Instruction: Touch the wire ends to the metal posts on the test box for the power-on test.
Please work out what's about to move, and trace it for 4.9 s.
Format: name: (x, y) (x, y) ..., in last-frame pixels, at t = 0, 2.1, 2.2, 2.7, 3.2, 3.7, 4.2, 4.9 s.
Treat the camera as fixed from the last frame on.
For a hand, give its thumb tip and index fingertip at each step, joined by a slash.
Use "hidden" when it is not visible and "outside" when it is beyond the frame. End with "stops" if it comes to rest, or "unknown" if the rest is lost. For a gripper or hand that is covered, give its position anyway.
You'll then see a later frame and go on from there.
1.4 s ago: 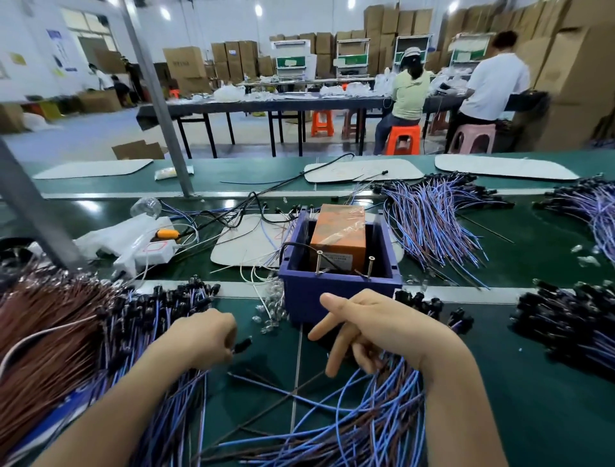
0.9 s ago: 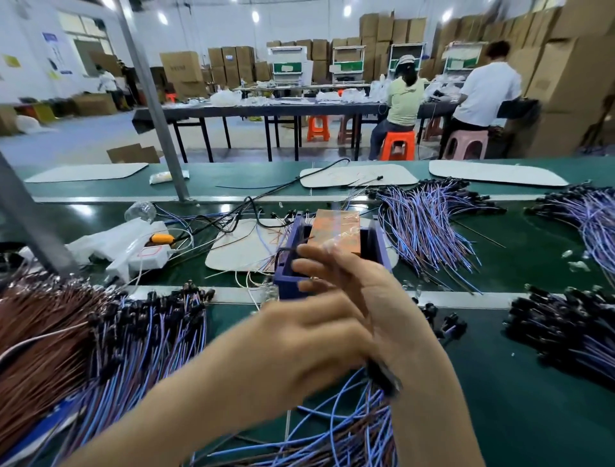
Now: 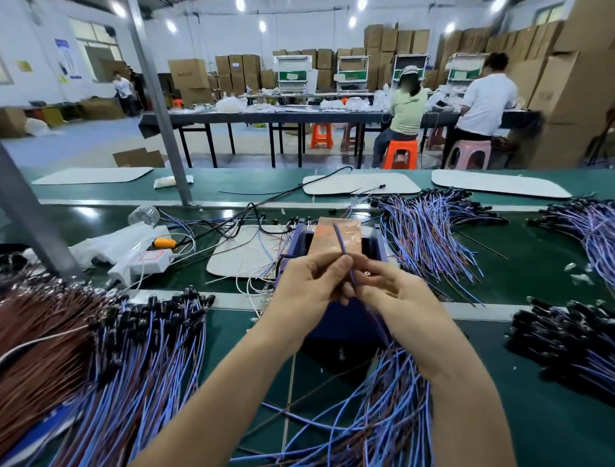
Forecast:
blue and brown wire pair with black lamp socket: (370, 308) (463, 432) (459, 447) (477, 434) outside (351, 415) (329, 424) (329, 425)
left hand: (349, 260)/(366, 260) (295, 278)/(278, 305) (309, 295)/(287, 321) outside/(393, 448) (408, 357)/(394, 358) (329, 297)/(340, 311) (308, 297)/(312, 320) (308, 303)/(311, 328)
right hand: (353, 285)/(341, 267) (465, 294)/(460, 312) (436, 337)/(433, 349) (428, 356)/(427, 364) (437, 337)/(437, 351) (390, 312)/(384, 327) (377, 310)/(367, 328) (372, 307)/(364, 325)

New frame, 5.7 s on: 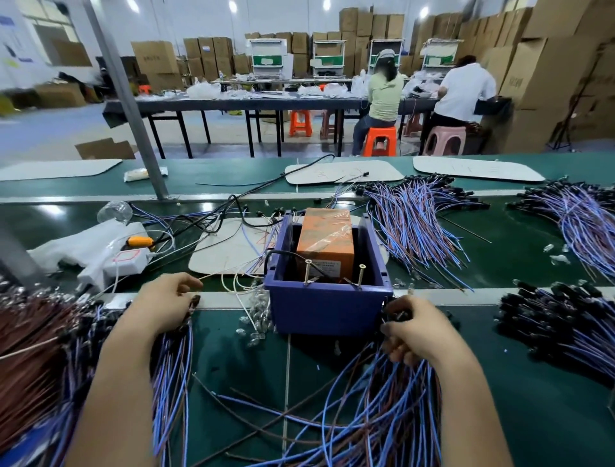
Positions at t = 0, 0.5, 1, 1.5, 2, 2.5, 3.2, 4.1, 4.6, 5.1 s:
blue and brown wire pair with black lamp socket: (336, 385) (332, 395) (330, 399) (361, 366) hidden hidden hidden hidden hidden hidden
blue and brown wire pair with black lamp socket: hidden hidden hidden hidden (186, 379) (245, 365) (373, 324) (358, 344) (362, 369) (334, 415)
left hand: (189, 295)/(203, 287) (197, 324)/(208, 305) (177, 312)/(199, 301) (187, 334)/(187, 327) (186, 339)/(200, 328) (291, 266)/(295, 266) (326, 353)/(322, 369) (352, 288)/(373, 289) (329, 283)/(348, 291) (303, 286)/(313, 305)
right hand: (389, 331)/(389, 318) (369, 352)/(376, 342) (362, 375)/(369, 359) (419, 309)/(427, 307) (422, 270)/(426, 259) (287, 263)/(245, 314) (414, 216)/(394, 243) (340, 281)/(328, 277) (368, 269)/(363, 264) (362, 300)/(358, 322)

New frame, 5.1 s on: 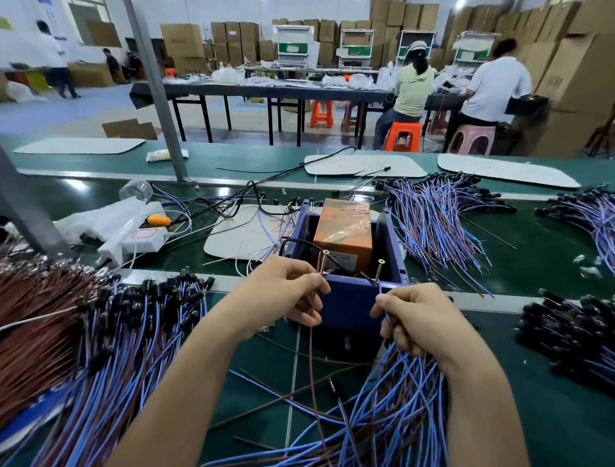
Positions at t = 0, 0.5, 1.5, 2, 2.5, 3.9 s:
blue and brown wire pair with black lamp socket: (341, 409) (332, 424) (365, 335) (307, 235) (377, 369) hidden
left hand: (319, 276)/(327, 296) (316, 290)/(320, 312) (314, 232)/(327, 239) unknown
right hand: (378, 296)/(373, 318) (379, 296)/(373, 317) (323, 303)/(311, 319) (424, 299)/(421, 286) (438, 325)/(418, 307) (397, 227)/(368, 213)

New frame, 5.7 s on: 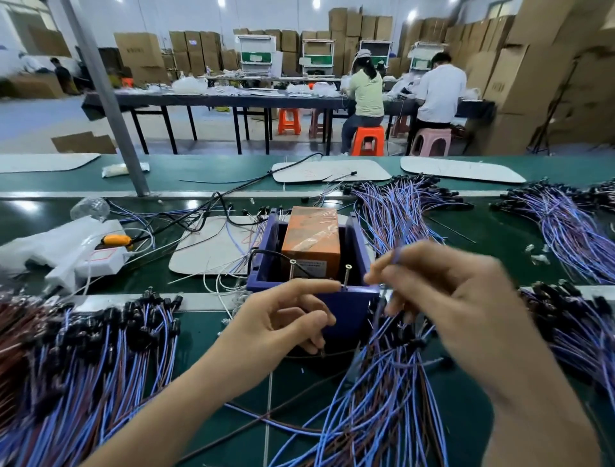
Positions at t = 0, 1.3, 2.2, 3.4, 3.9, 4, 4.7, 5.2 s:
blue and brown wire pair with black lamp socket: (377, 332) (338, 373) (343, 385) (338, 398) (345, 389) (354, 384) hidden hidden
blue and brown wire pair with black lamp socket: hidden (135, 409) (135, 409) (135, 409) (135, 409) (135, 409) (171, 398) (305, 316)
left hand: (325, 313)/(340, 290) (293, 296)/(304, 300) (309, 304)/(319, 315) (278, 402)/(268, 412) (349, 415)/(329, 392) (347, 442)/(336, 423) (223, 336)/(229, 338) unknown
right hand: (386, 283)/(381, 284) (344, 311)/(339, 335) (338, 306)/(333, 330) (377, 320)/(367, 324) (379, 320)/(367, 322) (376, 325)/(365, 327) (307, 306)/(288, 322) (346, 242)/(310, 235)

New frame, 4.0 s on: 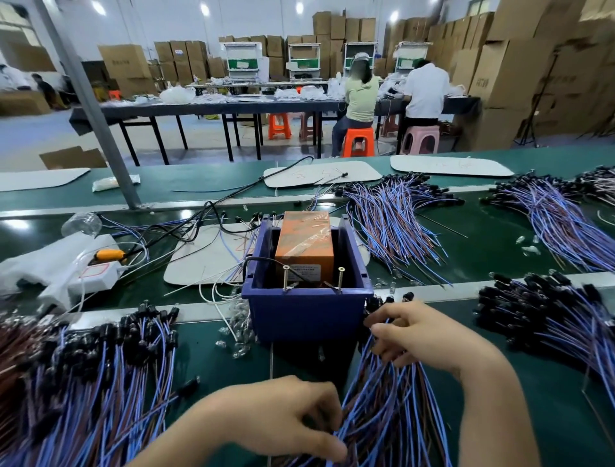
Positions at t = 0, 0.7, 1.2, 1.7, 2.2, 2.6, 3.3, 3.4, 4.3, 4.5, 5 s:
blue and brown wire pair with black lamp socket: (136, 426) (171, 411) (293, 324) (355, 338) (312, 341) (289, 273) (311, 393) (309, 414) (334, 409) stops
left hand: (348, 444)/(338, 425) (221, 345)/(227, 347) unknown
right hand: (372, 325)/(361, 328) (302, 311)/(285, 327) (335, 247)/(299, 241) (382, 233)/(355, 233) (290, 306)/(283, 301) (343, 273)/(342, 276) (339, 434)/(298, 338) (297, 393)/(283, 338) (337, 310)/(332, 321) (338, 309)/(333, 320) (348, 307)/(344, 318)

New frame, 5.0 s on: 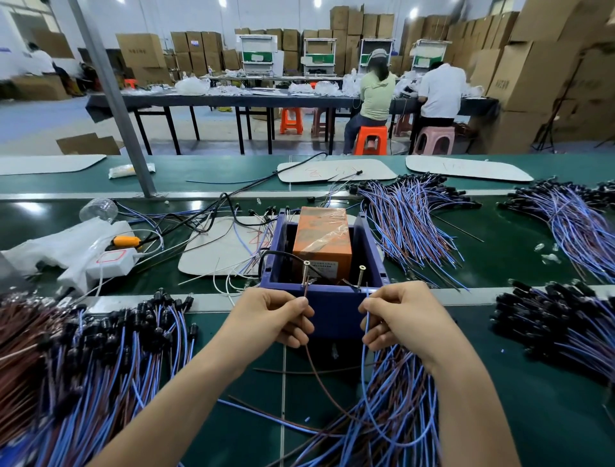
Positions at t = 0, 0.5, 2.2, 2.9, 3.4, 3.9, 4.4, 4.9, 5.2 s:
blue and brown wire pair with black lamp socket: hidden hidden (162, 416) (295, 331) (310, 279) (343, 359) (407, 291) (332, 346) (334, 371)
left hand: (304, 299)/(312, 319) (302, 304)/(306, 325) (208, 326)/(196, 318) unknown
right hand: (366, 307)/(362, 317) (362, 309)/(357, 322) (300, 347)/(300, 359) (306, 254)/(251, 286) (324, 257)/(265, 292) (416, 239)/(400, 236) (453, 214)/(405, 184) (288, 317)/(289, 331) (313, 294)/(309, 303)

